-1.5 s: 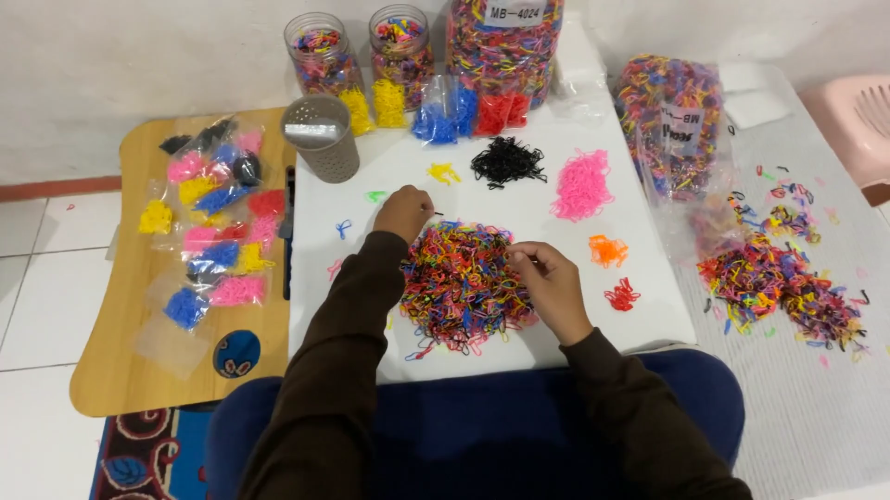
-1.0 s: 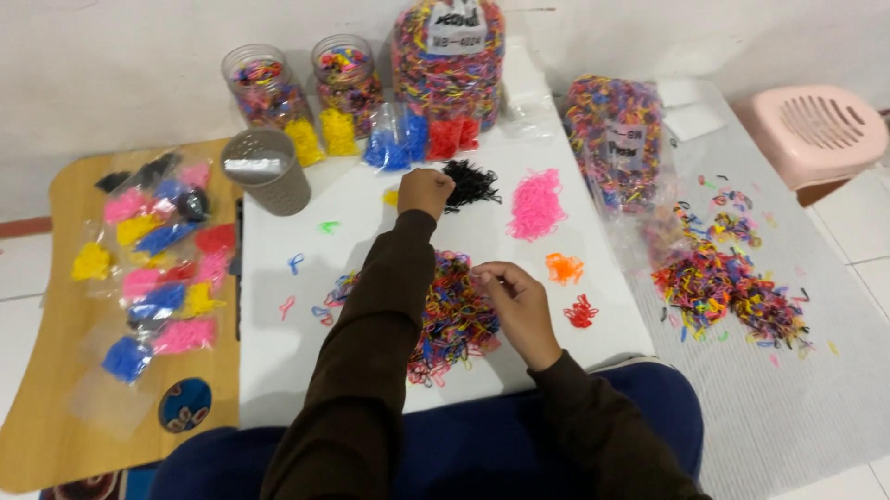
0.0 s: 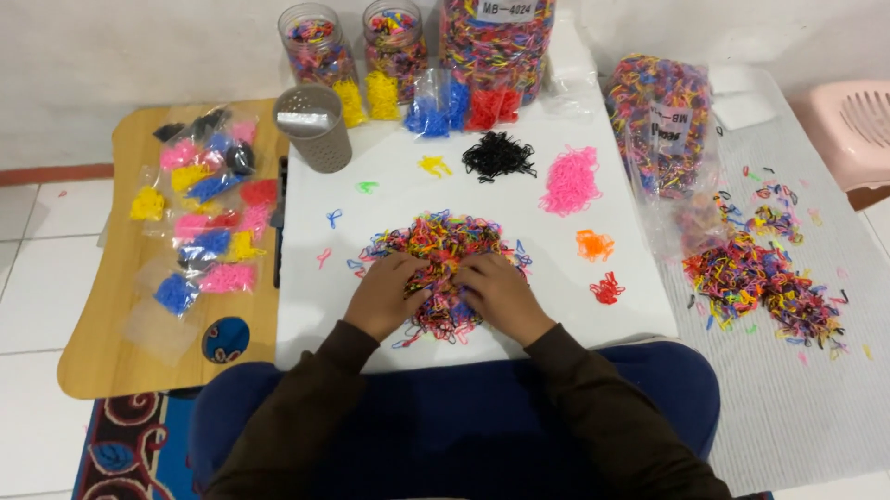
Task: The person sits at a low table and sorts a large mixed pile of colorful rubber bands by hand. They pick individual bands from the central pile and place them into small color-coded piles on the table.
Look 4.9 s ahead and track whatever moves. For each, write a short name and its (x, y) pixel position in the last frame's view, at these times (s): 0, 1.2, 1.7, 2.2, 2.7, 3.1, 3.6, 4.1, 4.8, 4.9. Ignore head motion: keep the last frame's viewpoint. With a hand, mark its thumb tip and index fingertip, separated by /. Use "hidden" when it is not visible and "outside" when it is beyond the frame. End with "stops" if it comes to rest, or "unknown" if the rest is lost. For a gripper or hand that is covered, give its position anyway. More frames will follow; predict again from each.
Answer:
small bunch of mixed rubber bands: hidden hidden (452, 291) (457, 295) (462, 284) (464, 279) (451, 275) (447, 274) (449, 270) (456, 273)
red rubber band: hidden hidden hidden hidden hidden hidden (493, 268) (629, 287) hidden hidden
left hand: (429, 292)/(430, 264) (443, 310)/(431, 281) (446, 297)/(447, 283) (462, 302)/(464, 289) (465, 293)/(462, 276) (462, 286)/(459, 274) (450, 275)/(454, 266) stops
right hand: (463, 294)/(454, 280) (494, 276)/(492, 271) (465, 300)/(459, 277) (462, 294)/(462, 284) (471, 283)/(476, 277) (481, 273)/(483, 269) (488, 266)/(490, 263) (638, 289)/(634, 292) (578, 277)/(577, 265) (518, 287)/(516, 269)

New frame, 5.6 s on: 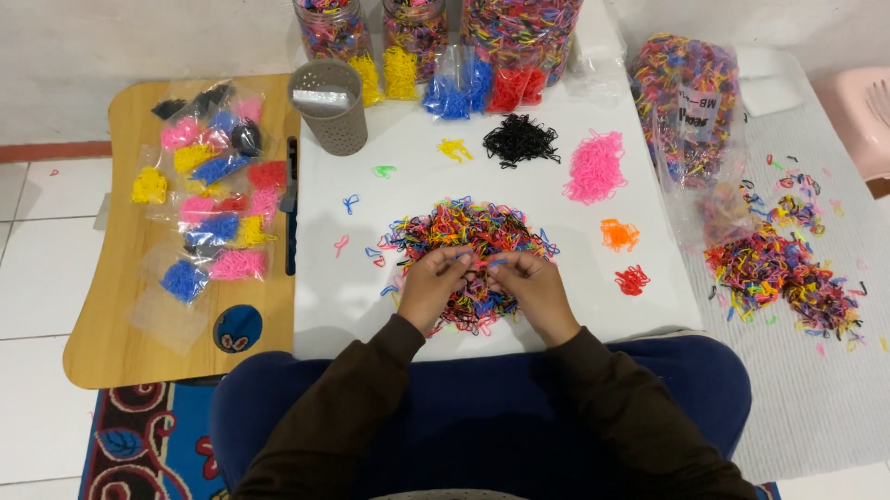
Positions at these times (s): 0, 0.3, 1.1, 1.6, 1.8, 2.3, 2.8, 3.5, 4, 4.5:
left hand: (469, 256)/(471, 250) (476, 260)/(478, 249) (483, 267)/(482, 256) (474, 259)/(474, 248) (467, 252)/(467, 241) (465, 258)/(471, 245) (466, 272)/(467, 264) (470, 263)/(474, 250) (482, 260)/(484, 243) (473, 256)/(477, 248)
right hand: (492, 270)/(492, 260) (492, 268)/(492, 259) (490, 266)/(488, 255) (499, 262)/(495, 250) (504, 261)/(499, 243) (508, 252)/(500, 247) (487, 274)/(479, 265) (494, 264)/(494, 254) (489, 275)/(487, 265) (498, 267)/(498, 259)

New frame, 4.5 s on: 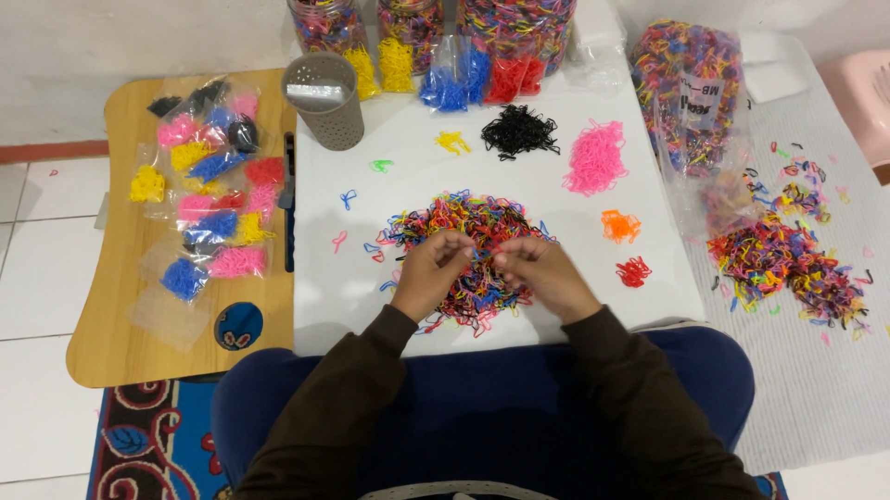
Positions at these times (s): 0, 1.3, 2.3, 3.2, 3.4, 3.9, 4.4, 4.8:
orange rubber band: hidden hidden (507, 237) (491, 246) (489, 249) (484, 251) (484, 250) (609, 222)
right hand: (496, 261)/(496, 253) (615, 257)/(608, 245) (511, 242)/(512, 230) (495, 252)/(492, 241) (494, 254)/(491, 246) (493, 261)/(490, 254) (493, 255)/(491, 234) (610, 209)/(608, 205)

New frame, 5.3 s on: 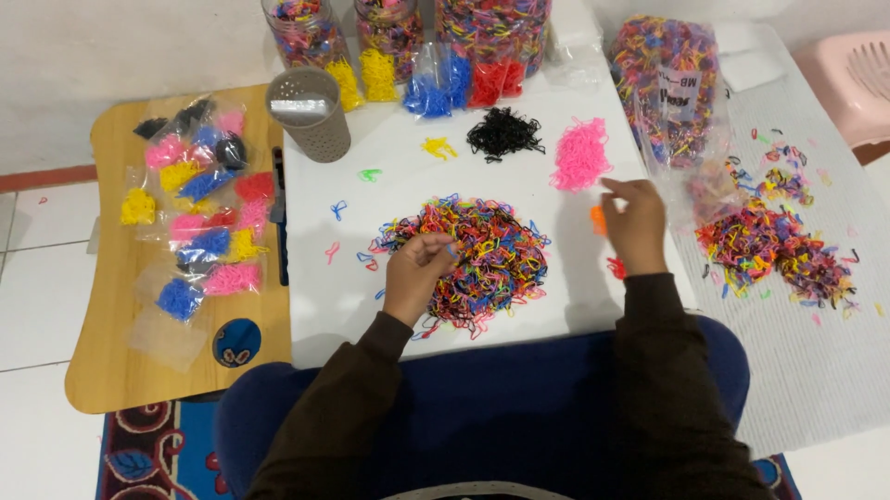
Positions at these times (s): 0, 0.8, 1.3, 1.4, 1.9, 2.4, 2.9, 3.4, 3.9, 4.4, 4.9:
yellow rubber band: hidden hidden (463, 249) (465, 248) (471, 243) (466, 249) (465, 250) (450, 237) (420, 142) hidden hidden
left hand: (454, 248)/(451, 239) (454, 251)/(451, 243) (458, 252)/(457, 243) (457, 250)/(456, 242) (445, 253)/(455, 241) (435, 236)/(454, 227) (463, 252)/(462, 238) (449, 234)/(445, 223) (411, 141)/(409, 135) (484, 182)/(492, 178) (452, 169)/(458, 167)
right hand: (606, 200)/(601, 182) (482, 236)/(481, 226) (466, 250)/(466, 242) (470, 250)/(469, 240) (481, 240)/(481, 233) (472, 247)/(470, 240) (464, 253)/(463, 243) (472, 241)/(472, 228) (494, 223)/(492, 212) (498, 216)/(500, 206) (506, 214)/(510, 205)

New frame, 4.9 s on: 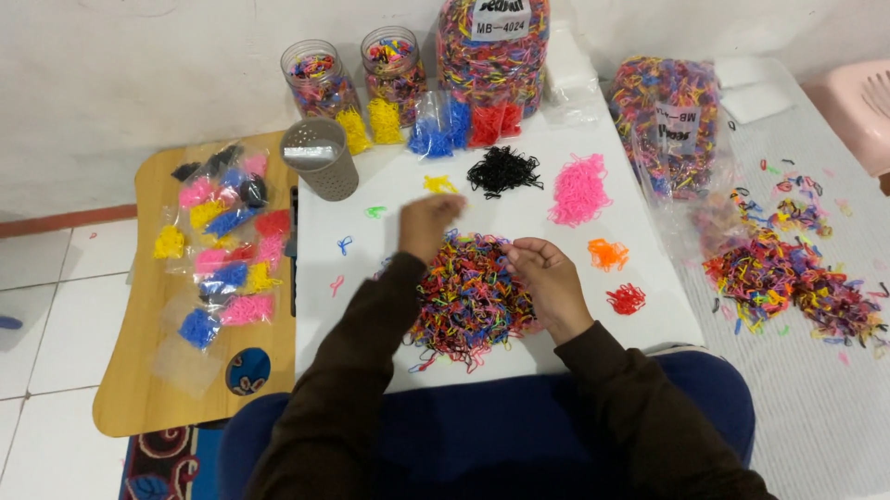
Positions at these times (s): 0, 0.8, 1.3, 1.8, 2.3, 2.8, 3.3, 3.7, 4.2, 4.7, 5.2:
blue rubber band: hidden (480, 277) (342, 238) (346, 246) (346, 245) (343, 246) hidden hidden hidden hidden hidden
blue rubber band: hidden hidden hidden hidden hidden hidden hidden hidden hidden (460, 280) (424, 254)
left hand: (460, 209)/(466, 207) (484, 282)/(479, 267) (338, 242)/(336, 236) (346, 256)/(348, 247) (344, 255)/(349, 251) (399, 263)/(395, 249) (422, 269)/(422, 257) (463, 299)/(466, 289) (460, 294)/(466, 284) (454, 279)/(457, 268) (428, 263)/(427, 250)
right hand: (512, 252)/(515, 244) (486, 272)/(494, 265) (489, 269)/(485, 263) (496, 266)/(492, 265) (500, 269)/(493, 267) (495, 271)/(489, 270) (485, 277)/(482, 274) (460, 306)/(465, 279) (476, 284)/(475, 278) (463, 292)/(468, 274) (475, 283)/(474, 283)

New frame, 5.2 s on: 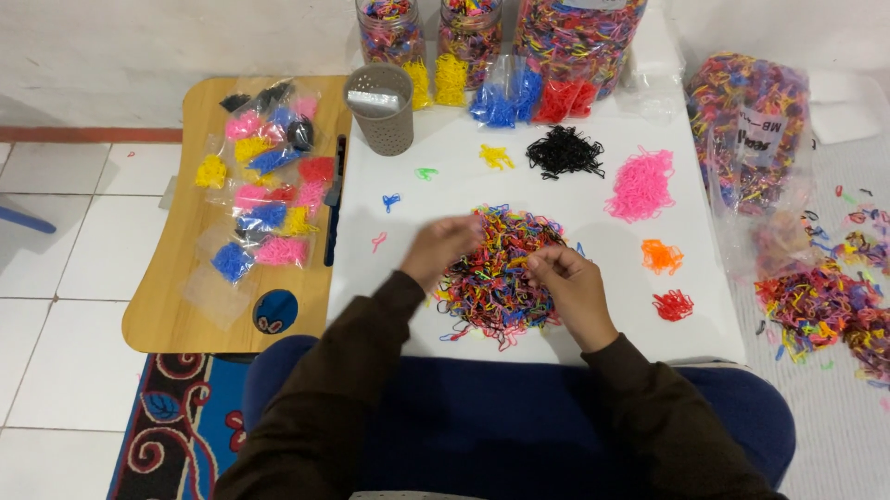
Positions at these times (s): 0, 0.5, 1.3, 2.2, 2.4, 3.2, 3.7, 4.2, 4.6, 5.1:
blue rubber band: (477, 222) (382, 199) hidden hidden hidden hidden hidden hidden hidden hidden
yellow rubber band: (521, 261) (538, 256) (542, 258) (524, 265) (513, 269) (512, 170) (508, 151) hidden hidden hidden
left hand: (481, 232)/(479, 219) (379, 192)/(379, 187) (479, 258)/(482, 252) (446, 267)/(443, 267) (477, 263)/(470, 257) (469, 296)/(463, 265) (469, 297)/(464, 270) (483, 295)/(486, 278) (497, 294)/(501, 276) (507, 285)/(497, 254)
right hand: (529, 259)/(527, 260) (538, 255)/(537, 252) (551, 250)/(555, 251) (525, 269)/(524, 260) (516, 274)/(516, 264) (515, 175)/(517, 169) (516, 142)/(510, 137) (541, 283)/(537, 266) (520, 267)/(518, 255) (506, 270)/(508, 259)

